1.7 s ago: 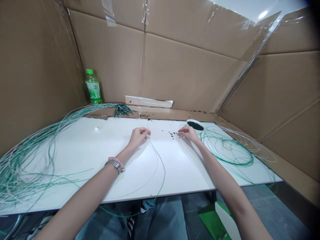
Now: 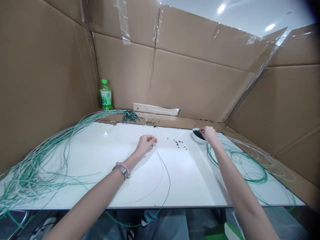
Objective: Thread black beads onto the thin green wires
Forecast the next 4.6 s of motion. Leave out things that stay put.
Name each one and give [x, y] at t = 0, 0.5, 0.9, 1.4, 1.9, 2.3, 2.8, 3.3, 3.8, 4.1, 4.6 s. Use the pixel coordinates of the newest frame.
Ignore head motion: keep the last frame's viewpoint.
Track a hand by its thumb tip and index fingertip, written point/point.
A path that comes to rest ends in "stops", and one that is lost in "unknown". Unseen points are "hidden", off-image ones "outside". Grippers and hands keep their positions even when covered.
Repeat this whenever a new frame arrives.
pair of thin green and white wires: [161, 208] [168, 209] [164, 203] [155, 141] [145, 150] [118, 148] [121, 148] [125, 147] [129, 146] stops
left hand: [157, 138]/[156, 140] [164, 139]/[163, 144] [166, 141]/[167, 144] [130, 139]/[127, 143] [134, 141]/[133, 138] [178, 156]/[177, 158] [180, 160]/[178, 162] [180, 161]/[180, 164] stops
right hand: [198, 128]/[199, 126] [162, 135]/[160, 135] [170, 132]/[166, 132] [210, 136]/[209, 139] [182, 150]/[183, 152] [180, 157]/[180, 160] [180, 159]/[180, 162] [182, 160]/[182, 164] [183, 160]/[183, 165] [183, 159]/[183, 164] [181, 161]/[181, 165]

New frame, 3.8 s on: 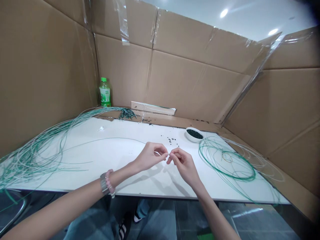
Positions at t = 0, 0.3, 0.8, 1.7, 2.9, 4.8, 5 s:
pair of thin green and white wires: [120, 138] [121, 138] [121, 138] [121, 138] [108, 116] hidden hidden
left hand: [167, 155]/[168, 157] [167, 155]/[167, 157] [168, 154]/[167, 157] [163, 135]/[163, 133] [155, 87]/[157, 93] unknown
right hand: [169, 153]/[170, 158] [170, 152]/[170, 157] [168, 154]/[168, 158] [179, 154]/[178, 160] [161, 99]/[158, 95] unknown

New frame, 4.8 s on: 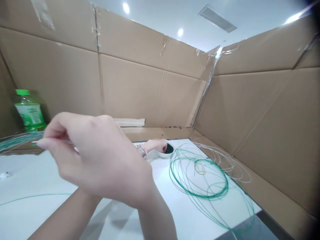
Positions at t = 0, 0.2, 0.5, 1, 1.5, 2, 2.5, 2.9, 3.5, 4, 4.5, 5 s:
small black bead: hidden hidden hidden [89, 117] outside hidden outside outside outside [18, 145] [17, 142] hidden

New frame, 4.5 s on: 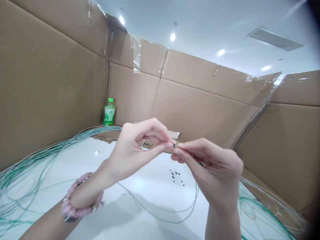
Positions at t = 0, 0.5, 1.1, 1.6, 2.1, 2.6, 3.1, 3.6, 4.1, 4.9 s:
pair of thin green and white wires: [127, 190] [127, 190] [144, 192] [157, 187] [152, 191] [137, 191] stops
small black bead: [174, 145] hidden hidden [209, 176] [201, 186] [194, 194] [195, 204] [195, 203] [193, 202] [195, 216]
small black bead: hidden hidden hidden hidden [181, 142] [178, 136] [182, 142] [183, 141] [184, 142] [186, 147]
left hand: [171, 145]/[169, 143] [168, 140]/[160, 138] [181, 142]/[177, 136] unknown
right hand: [178, 152]/[179, 153] [179, 156]/[179, 156] [189, 143]/[187, 147] [199, 142]/[197, 149] [201, 139]/[200, 144] [184, 145]/[183, 144] [187, 151]/[185, 151] [187, 148]/[187, 151] [186, 148]/[186, 147] [192, 154]/[185, 152]

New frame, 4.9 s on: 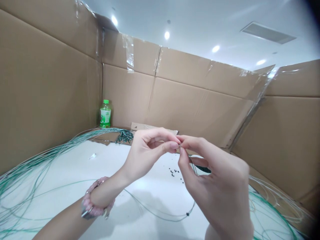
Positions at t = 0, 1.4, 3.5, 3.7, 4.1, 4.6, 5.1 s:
pair of thin green and white wires: [129, 193] [127, 192] [143, 186] [144, 193] [129, 189] [130, 191] [128, 190]
small black bead: [187, 214] [186, 217] [194, 193] [196, 194] [189, 196] stops
small black bead: [179, 145] [178, 143] [197, 184] [200, 186] [192, 187] hidden hidden
small black bead: hidden hidden hidden hidden [167, 128] [173, 137] [173, 138]
right hand: [185, 151]/[178, 149] [185, 148]/[184, 151] [184, 139]/[182, 144] [189, 137]/[188, 140] [178, 141]/[177, 141] [179, 145]/[178, 146] [177, 147]/[177, 147]

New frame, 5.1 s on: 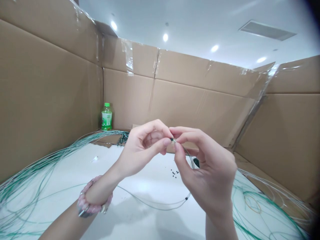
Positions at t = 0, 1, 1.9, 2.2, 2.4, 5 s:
pair of thin green and white wires: [127, 191] [127, 192] [126, 194] [126, 193] [126, 193] [214, 186]
small black bead: [186, 198] [184, 200] [183, 208] [184, 204] [183, 206] [225, 180]
small black bead: hidden [189, 190] [187, 200] [187, 195] [187, 196] hidden
right hand: [176, 148]/[175, 148] [175, 145]/[174, 148] [177, 144]/[177, 149] [178, 147]/[176, 149] [177, 149]/[174, 151] [208, 127]/[204, 136]

